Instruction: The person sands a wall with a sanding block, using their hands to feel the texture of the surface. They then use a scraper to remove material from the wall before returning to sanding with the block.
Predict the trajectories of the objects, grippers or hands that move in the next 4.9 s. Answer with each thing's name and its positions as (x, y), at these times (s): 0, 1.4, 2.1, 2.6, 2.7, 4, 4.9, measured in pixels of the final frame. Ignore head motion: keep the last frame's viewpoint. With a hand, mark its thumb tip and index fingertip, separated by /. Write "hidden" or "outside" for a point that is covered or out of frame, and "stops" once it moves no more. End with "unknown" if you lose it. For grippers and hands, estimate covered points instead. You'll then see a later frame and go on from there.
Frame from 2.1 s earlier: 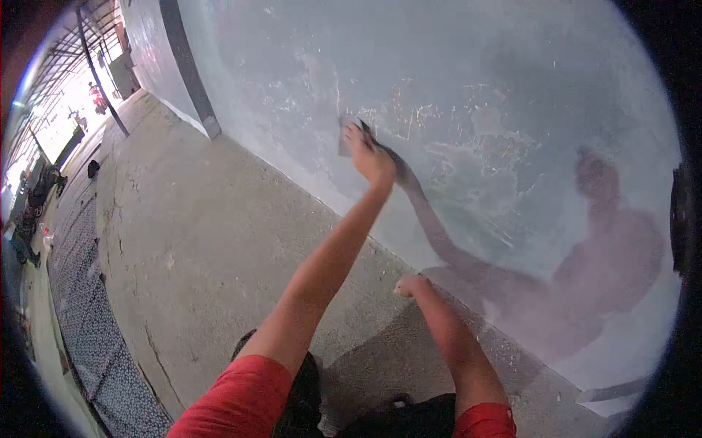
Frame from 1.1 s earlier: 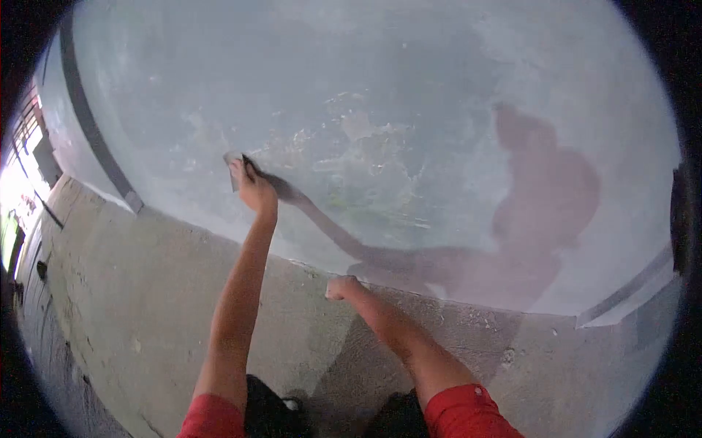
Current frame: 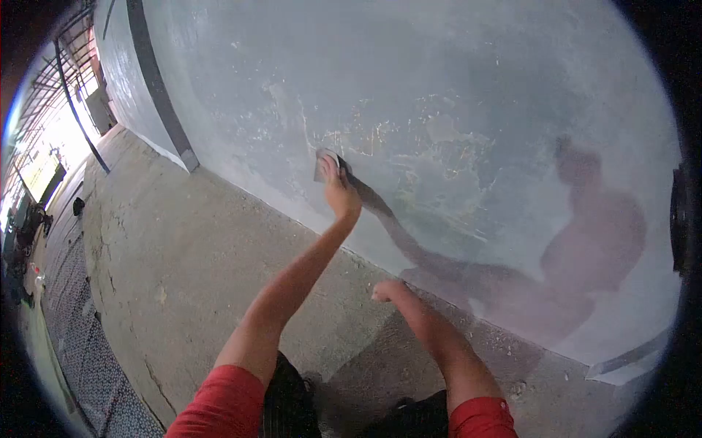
gray sandpaper pad: (328, 165) (334, 131) (394, 132) (306, 146) (389, 121) (311, 147) (303, 141)
left hand: (339, 166)/(324, 151) (350, 144)/(338, 123) (394, 155)/(410, 123) (316, 153)/(301, 136) (383, 143)/(391, 114) (328, 159)/(318, 140) (318, 148)/(308, 130)

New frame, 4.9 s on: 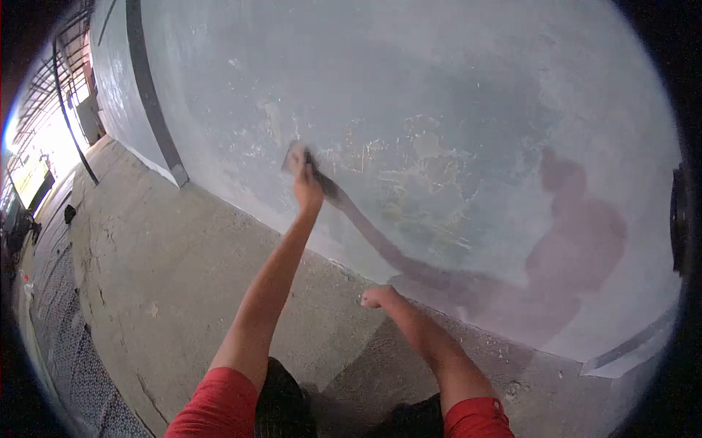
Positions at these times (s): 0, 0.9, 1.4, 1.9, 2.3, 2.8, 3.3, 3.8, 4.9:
gray sandpaper pad: (297, 159) (291, 201) (360, 143) (271, 154) (367, 139) (318, 134) (286, 182) (426, 166) (286, 161)
left hand: (311, 166)/(302, 148) (301, 199)/(294, 196) (360, 165)/(370, 136) (286, 162)/(269, 149) (360, 160)/(373, 137) (326, 154)/(320, 127) (296, 182)/(290, 172) (401, 181)/(433, 168) (301, 166)/(290, 157)

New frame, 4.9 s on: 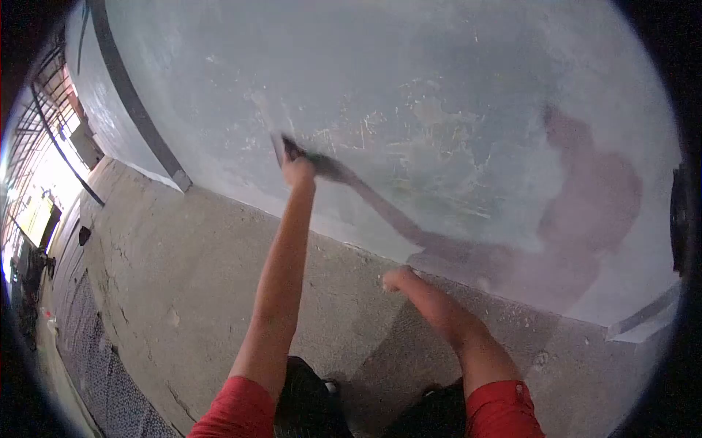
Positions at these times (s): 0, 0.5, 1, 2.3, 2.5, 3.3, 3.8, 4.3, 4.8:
gray sandpaper pad: (283, 149) (410, 116) (282, 155) (395, 119) (285, 132) (340, 113) (322, 99) (352, 103) (370, 112)
left hand: (299, 152)/(287, 144) (395, 141)/(412, 109) (304, 164)/(287, 153) (383, 141)/(401, 115) (306, 144)/(291, 126) (337, 143)/(323, 106) (349, 117)/(321, 93) (358, 135)/(359, 106) (380, 138)/(383, 108)

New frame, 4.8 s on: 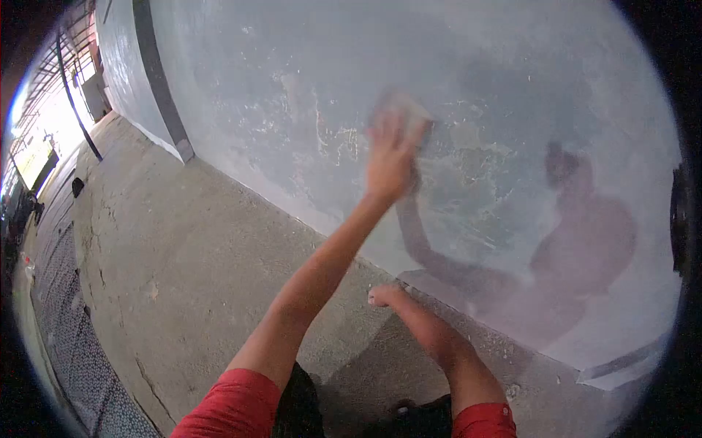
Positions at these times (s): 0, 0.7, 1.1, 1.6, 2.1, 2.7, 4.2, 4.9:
gray sandpaper pad: (403, 120) (447, 152) (309, 187) (453, 153) (302, 168) (305, 141) (395, 269) (630, 159)
left hand: (407, 149)/(418, 119) (437, 180)/(464, 159) (314, 174)/(304, 167) (437, 178)/(467, 159) (319, 172)/(298, 153) (325, 158)/(310, 133) (378, 257)/(384, 255) (390, 269)/(389, 256)
right hand: (370, 302)/(372, 302) (369, 306)/(375, 304) (381, 299)/(384, 297) (374, 300)/(375, 300) (382, 300)/(384, 299) (376, 306)/(377, 305) (378, 286)/(388, 251) (616, 166)/(638, 137)

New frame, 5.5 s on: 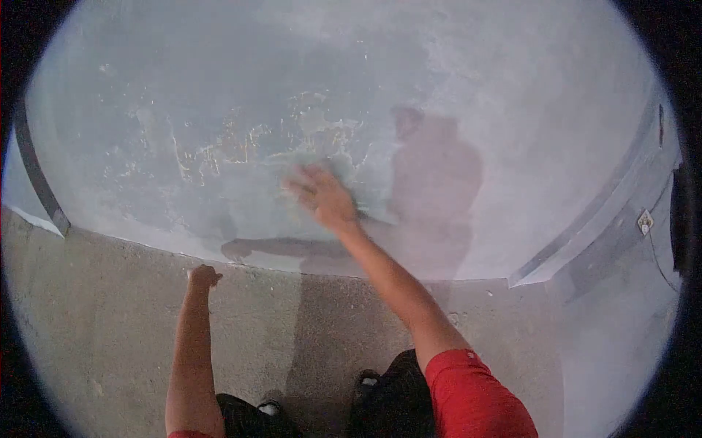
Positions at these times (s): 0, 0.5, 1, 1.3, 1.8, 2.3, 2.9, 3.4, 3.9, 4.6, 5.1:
gray sandpaper pad: (308, 185) (413, 162) (337, 183) (387, 131) (305, 248) (339, 142) (446, 73) (332, 263) (388, 70) (426, 135) (311, 236)
left hand: (221, 276)/(211, 284) (252, 275)/(243, 287) (219, 285)/(213, 289) (237, 282)/(229, 287) (214, 280)/(208, 283) (226, 283)/(221, 291) (214, 282)/(209, 288) (210, 280)/(204, 288) (208, 281)/(204, 289) (207, 287)/(203, 292) (211, 281)/(204, 290)
right hand: (300, 199)/(288, 181) (387, 163)/(402, 144) (320, 203)/(308, 173) (363, 138)/(371, 112) (306, 275)/(288, 257) (326, 160)/(315, 134) (416, 88)/(414, 55) (326, 279)/(314, 269) (366, 79)/(364, 49) (422, 164)/(412, 137) (309, 246)/(295, 239)

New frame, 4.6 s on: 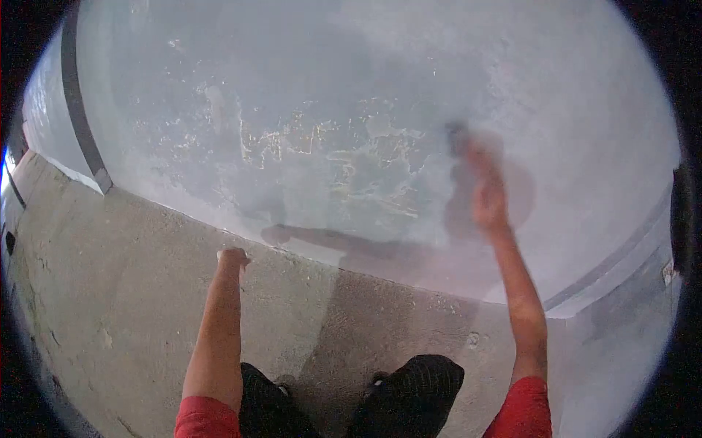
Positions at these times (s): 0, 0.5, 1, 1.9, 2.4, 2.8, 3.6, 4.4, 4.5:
gray sandpaper pad: (482, 155) (358, 234) (522, 114) (510, 116) (384, 279) (473, 67) (476, 97) (527, 163) (577, 149)
left hand: (246, 266)/(241, 270) (251, 261)/(243, 268) (257, 260)/(253, 263) (258, 263)/(250, 266) (255, 258)/(248, 265) (259, 263)/(252, 269) (257, 263)/(249, 265) (266, 242)/(256, 242) (273, 215)/(265, 224)
right hand: (474, 182)/(469, 156) (355, 243)/(343, 234) (504, 127)/(509, 99) (494, 126)/(501, 98) (377, 287)/(370, 278) (448, 81)/(454, 55) (460, 115)/(467, 83) (508, 184)/(502, 160) (563, 150)/(577, 133)

